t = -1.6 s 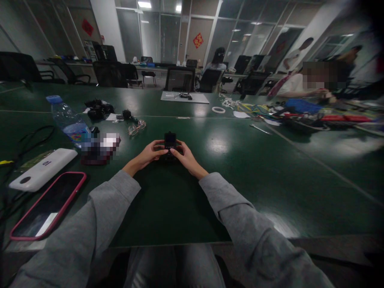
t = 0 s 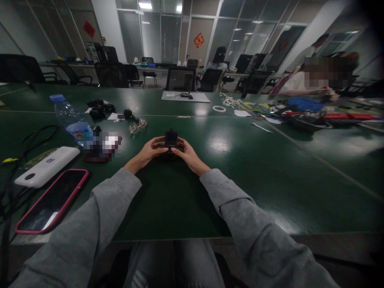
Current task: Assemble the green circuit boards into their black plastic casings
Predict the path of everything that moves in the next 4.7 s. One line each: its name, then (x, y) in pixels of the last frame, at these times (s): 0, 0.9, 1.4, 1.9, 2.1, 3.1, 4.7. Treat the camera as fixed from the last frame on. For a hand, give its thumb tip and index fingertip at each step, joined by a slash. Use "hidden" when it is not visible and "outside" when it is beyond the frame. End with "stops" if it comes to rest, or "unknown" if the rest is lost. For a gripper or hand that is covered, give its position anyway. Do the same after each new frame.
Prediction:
black plastic casing: (171, 142) (173, 147) (173, 149) (170, 149) (170, 149) (172, 150) (234, 89)
green circuit board with small screen: hidden hidden hidden (169, 147) (169, 147) (171, 155) (184, 153)
left hand: (167, 150)/(166, 138) (159, 139)/(159, 134) (164, 144)/(163, 141) (162, 156)/(160, 141) (162, 157)/(162, 140) (160, 153)/(162, 140) (158, 145)/(161, 140)
right hand: (173, 149)/(174, 137) (175, 152)/(176, 137) (183, 150)/(183, 145) (180, 156)/(178, 146) (180, 157)/(180, 141) (179, 155)/(178, 144) (236, 103)/(244, 87)

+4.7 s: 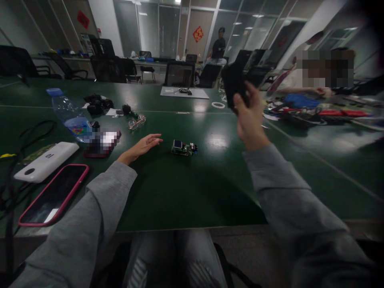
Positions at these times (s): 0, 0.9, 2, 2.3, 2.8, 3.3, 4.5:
black plastic casing: (235, 84) (176, 145) (182, 147) (182, 146) (178, 147) (178, 147) (183, 143)
green circuit board with small screen: (184, 148) (166, 147) (162, 147) (162, 147) (163, 145) (162, 146) (159, 140)
left hand: (158, 140)/(161, 135) (157, 144)/(158, 137) (162, 161)/(159, 130) (162, 161)/(160, 131) (164, 162)/(160, 129) (162, 161)/(163, 132) (163, 149)/(155, 131)
right hand: (236, 98)/(244, 81) (180, 148)/(178, 142) (175, 160)/(181, 137) (177, 157)/(181, 136) (179, 157)/(178, 140) (183, 155)/(178, 141) (185, 148)/(186, 139)

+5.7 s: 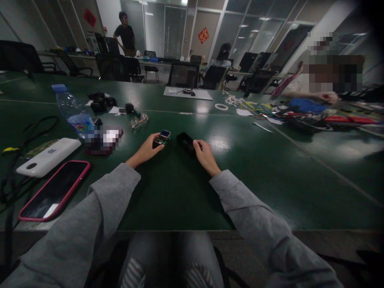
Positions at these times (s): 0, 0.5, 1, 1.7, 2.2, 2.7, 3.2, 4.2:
black plastic casing: (187, 143) (192, 146) (185, 146) (255, 166) (361, 196) stops
green circuit board with small screen: (162, 139) (163, 138) (162, 139) (163, 139) (163, 139) (163, 142) (176, 144) (178, 143)
left hand: (163, 146)/(161, 134) (163, 146)/(161, 134) (163, 147)/(161, 134) (163, 147)/(161, 134) (163, 147)/(160, 135) (168, 153)/(168, 137) (156, 141)/(159, 136) (158, 146)/(160, 141)
right hand: (195, 141)/(192, 142) (208, 146)/(211, 139) (182, 155)/(184, 140) unknown

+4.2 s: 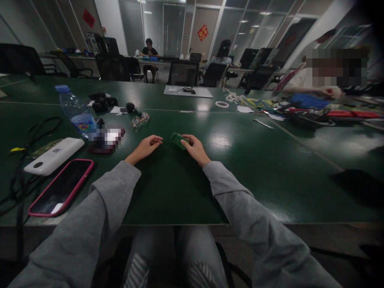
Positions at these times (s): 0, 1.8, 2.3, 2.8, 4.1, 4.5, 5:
left hand: (159, 144)/(162, 140) (159, 147)/(164, 144) (160, 147)/(164, 144) (161, 143)/(164, 140) (169, 147)/(168, 138) stops

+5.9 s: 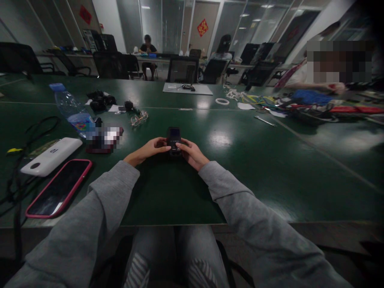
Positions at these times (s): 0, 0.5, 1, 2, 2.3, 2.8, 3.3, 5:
left hand: (170, 147)/(170, 141) (167, 139)/(171, 144) (171, 149)/(170, 140) (172, 152)/(170, 138) (171, 152)/(170, 138) (167, 147)/(177, 143) (167, 141)/(166, 127) (170, 149)/(182, 138)
right hand: (177, 144)/(176, 139) (179, 141)/(176, 140) (173, 149)/(175, 138) (173, 151)/(177, 139) (175, 152)/(177, 138) (183, 135)/(173, 139) (180, 143)/(179, 135) (185, 137)/(183, 140)

